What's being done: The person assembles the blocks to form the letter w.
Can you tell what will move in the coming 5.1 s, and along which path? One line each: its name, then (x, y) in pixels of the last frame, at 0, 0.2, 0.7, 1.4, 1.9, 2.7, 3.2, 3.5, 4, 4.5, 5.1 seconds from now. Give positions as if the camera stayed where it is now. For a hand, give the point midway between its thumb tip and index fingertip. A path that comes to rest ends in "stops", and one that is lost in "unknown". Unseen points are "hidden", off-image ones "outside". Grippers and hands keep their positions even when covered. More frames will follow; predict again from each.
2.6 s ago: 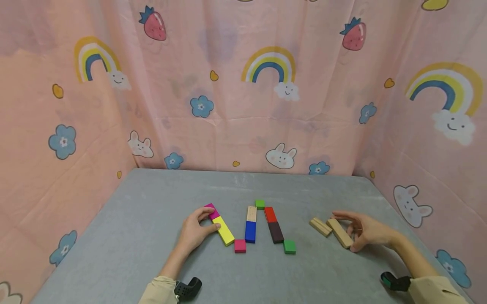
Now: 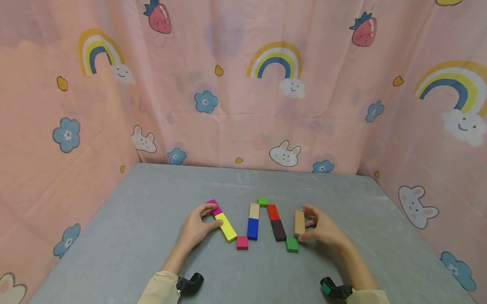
short grooved wooden block: (322, 223) (322, 223) (322, 223) (322, 223) (322, 223) (322, 223) (325, 226) (325, 227) (326, 217) (312, 207) (304, 207)
right hand: (306, 221) (306, 222) (307, 223) (308, 224) (319, 216) (332, 221) (331, 222) (332, 222) (330, 213) (317, 202) (313, 202)

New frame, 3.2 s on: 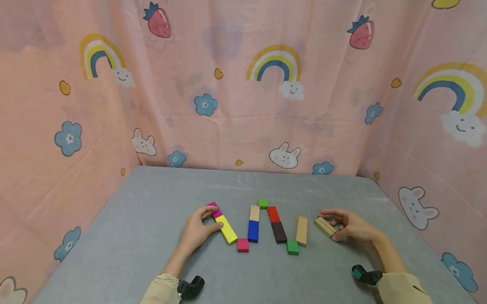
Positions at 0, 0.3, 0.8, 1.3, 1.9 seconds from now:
short grooved wooden block: (326, 227) (326, 229) (326, 219) (312, 209) (305, 209)
right hand: (331, 223) (332, 224) (330, 215) (317, 204) (313, 204)

